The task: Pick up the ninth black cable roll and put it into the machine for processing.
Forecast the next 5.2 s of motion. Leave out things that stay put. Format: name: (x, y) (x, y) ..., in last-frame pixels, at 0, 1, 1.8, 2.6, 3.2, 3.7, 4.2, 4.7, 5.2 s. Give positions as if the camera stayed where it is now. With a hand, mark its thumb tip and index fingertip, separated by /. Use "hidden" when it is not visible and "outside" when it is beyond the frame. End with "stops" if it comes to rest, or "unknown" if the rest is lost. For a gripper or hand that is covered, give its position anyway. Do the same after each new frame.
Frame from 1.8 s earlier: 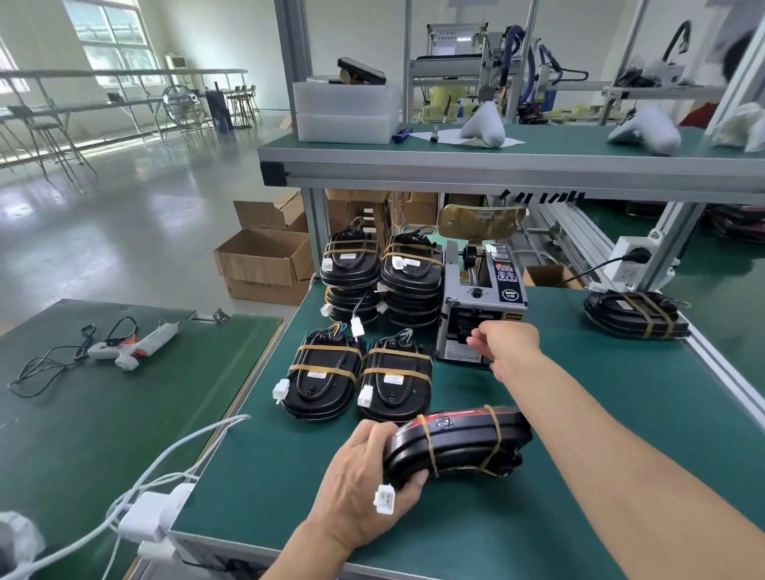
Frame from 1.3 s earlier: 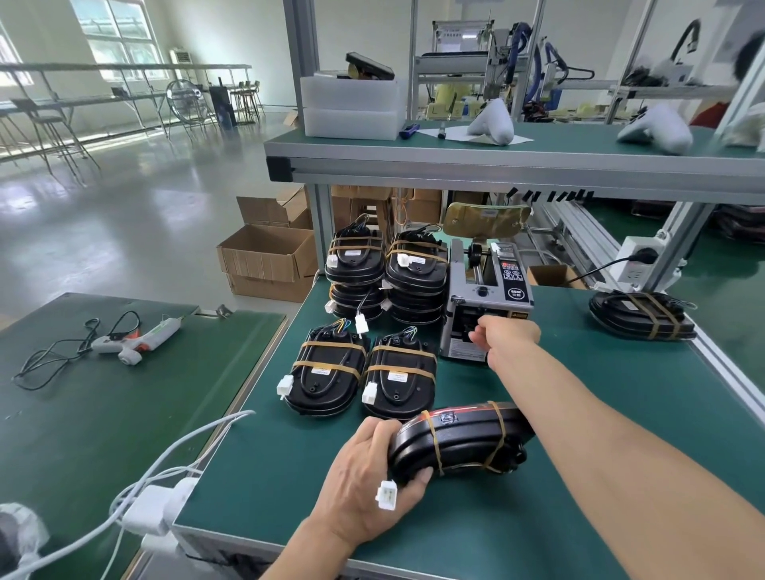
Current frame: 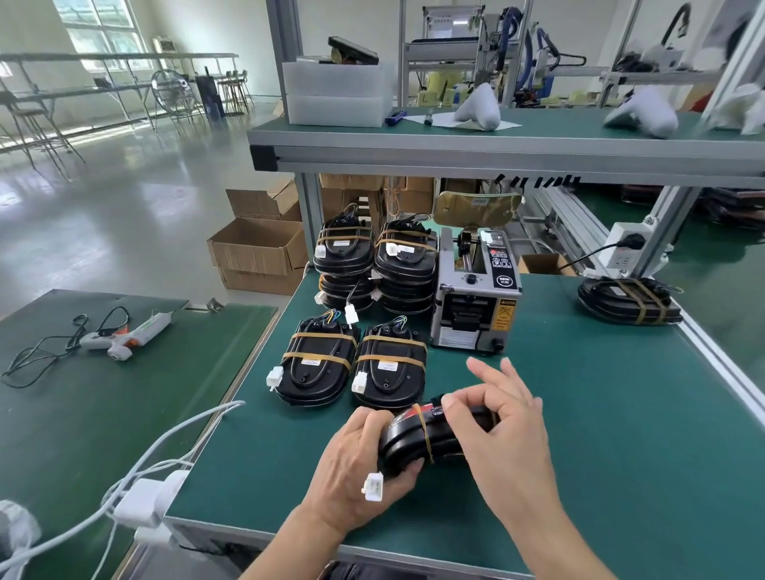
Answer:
right hand: (444, 399)/(443, 408) (445, 412)/(444, 432) (446, 411)/(444, 434) (439, 410)/(441, 432) (437, 411)/(442, 430) (436, 408)/(445, 428) (445, 405)/(459, 386) (434, 409)/(453, 389) (487, 377)/(478, 374)

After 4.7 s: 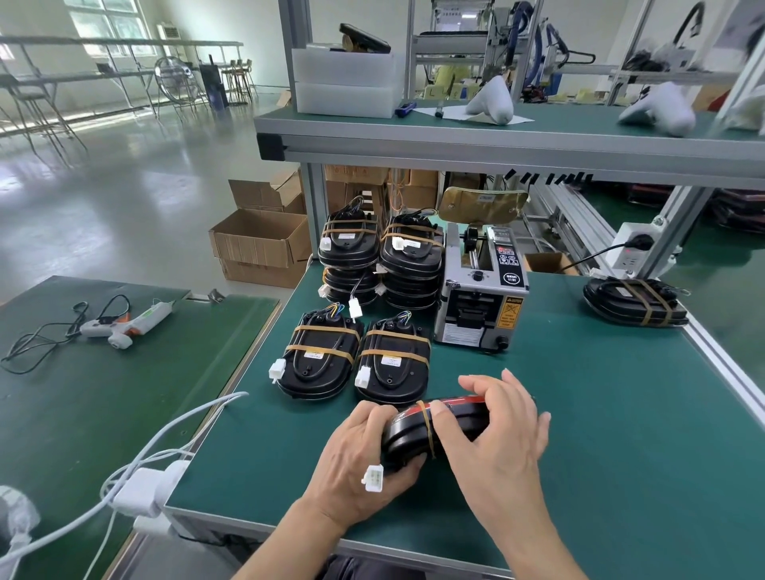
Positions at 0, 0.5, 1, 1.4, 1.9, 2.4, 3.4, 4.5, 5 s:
right hand: (439, 406)/(459, 386) (494, 375)/(485, 372) (490, 317)/(487, 316) (478, 316)/(483, 312) (473, 309)/(487, 310) (475, 316)/(481, 315) (527, 398)/(529, 406) (524, 401)/(526, 408) (522, 401)/(524, 403)

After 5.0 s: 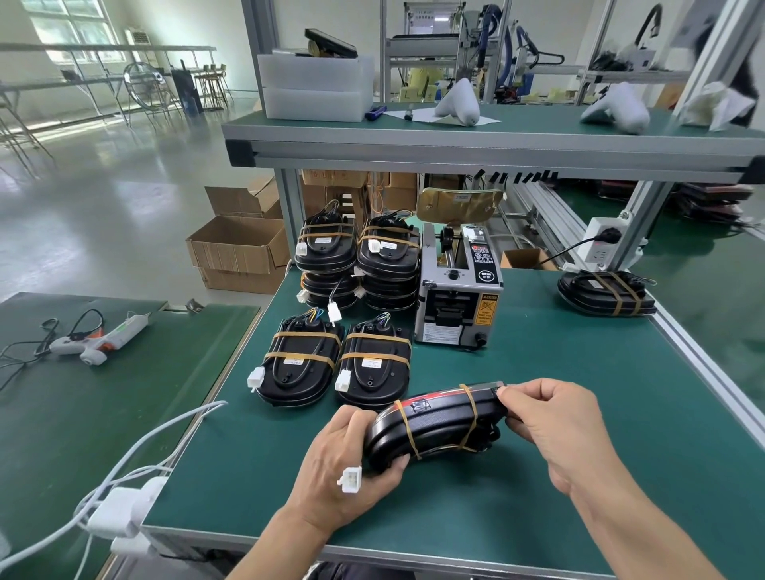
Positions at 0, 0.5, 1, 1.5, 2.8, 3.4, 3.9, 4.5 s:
large black oval lamp unit with banded cable: (435, 423) (434, 421) (434, 422) (433, 422) (451, 410) (403, 429) (422, 426) (419, 419)
left hand: (401, 457)/(381, 433) (402, 456)/(382, 433) (402, 456)/(382, 433) (402, 456)/(381, 434) (411, 479)/(393, 416) (402, 455)/(383, 415) (402, 450)/(386, 428) (402, 449)/(383, 426)
right hand: (498, 395)/(500, 397) (496, 392)/(502, 397) (497, 383)/(503, 385) (490, 384)/(493, 384) (471, 364)/(472, 360) (375, 398)/(389, 386) (470, 317)/(459, 319) (461, 313)/(455, 307)

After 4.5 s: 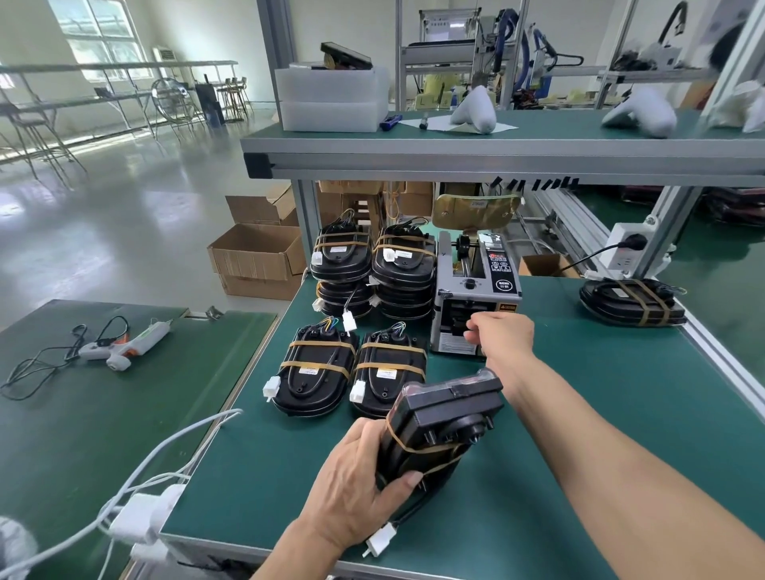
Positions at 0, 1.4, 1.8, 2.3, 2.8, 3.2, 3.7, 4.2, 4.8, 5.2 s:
right hand: (478, 323)/(471, 317) (487, 331)/(490, 334) (476, 382)/(475, 385) (467, 387)/(465, 386) (465, 391)/(465, 403) (463, 393)/(463, 409) (460, 395)/(462, 406) (460, 391)/(464, 402) (471, 392)/(476, 380) (457, 386)/(474, 377)

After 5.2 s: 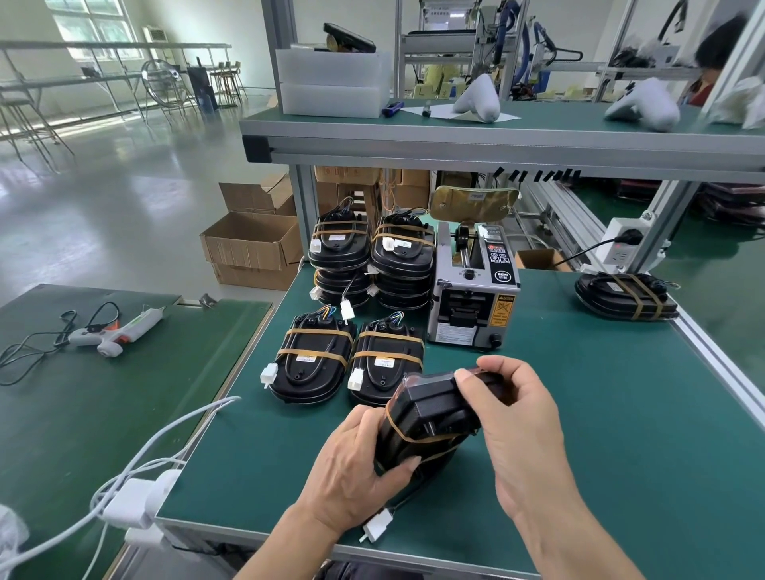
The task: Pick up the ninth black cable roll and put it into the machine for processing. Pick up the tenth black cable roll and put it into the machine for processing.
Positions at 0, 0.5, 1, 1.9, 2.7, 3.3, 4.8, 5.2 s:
large black oval lamp unit with banded cable: (432, 422) (434, 424) (428, 411) (395, 368) (355, 341) (306, 354) stops
left hand: (413, 452)/(394, 429) (412, 445)/(395, 427) (406, 434)/(394, 411) (352, 389)/(355, 364) (311, 346)/(313, 341) (261, 380)/(261, 371) (445, 439)/(414, 446) (447, 436)/(418, 448)
right hand: (457, 373)/(474, 365) (490, 362)/(480, 352) (474, 393)/(468, 342) (421, 315)/(419, 336) (391, 307)/(388, 319) (345, 316)/(355, 337) (592, 325)/(585, 334) (614, 283)/(599, 307)

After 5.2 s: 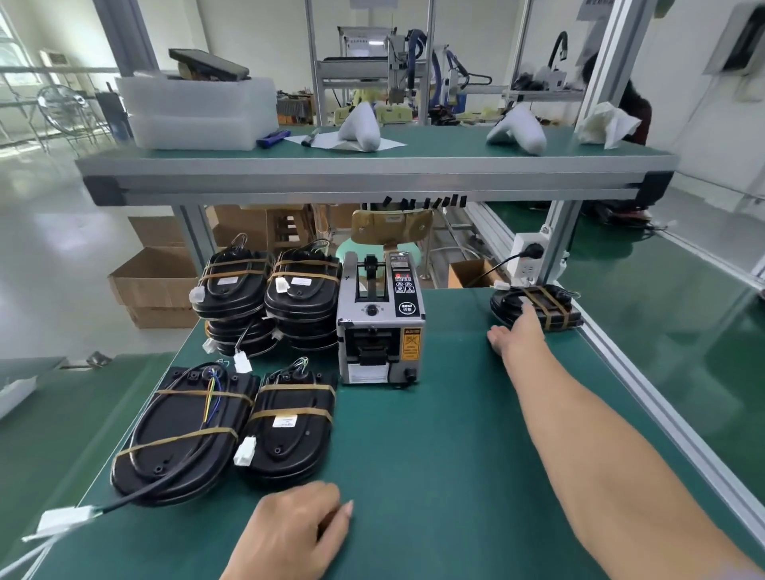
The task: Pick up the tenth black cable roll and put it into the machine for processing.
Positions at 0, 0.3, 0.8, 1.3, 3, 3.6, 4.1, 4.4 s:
small black oval lamp unit with banded cable: (537, 307) (537, 307) (530, 306) (509, 347) (350, 509) (346, 512) stops
left hand: (351, 506)/(317, 528) (351, 504)/(317, 526) (351, 505)/(319, 524) (348, 508)/(317, 530) (311, 537)/(305, 508) (321, 541)/(302, 530) stops

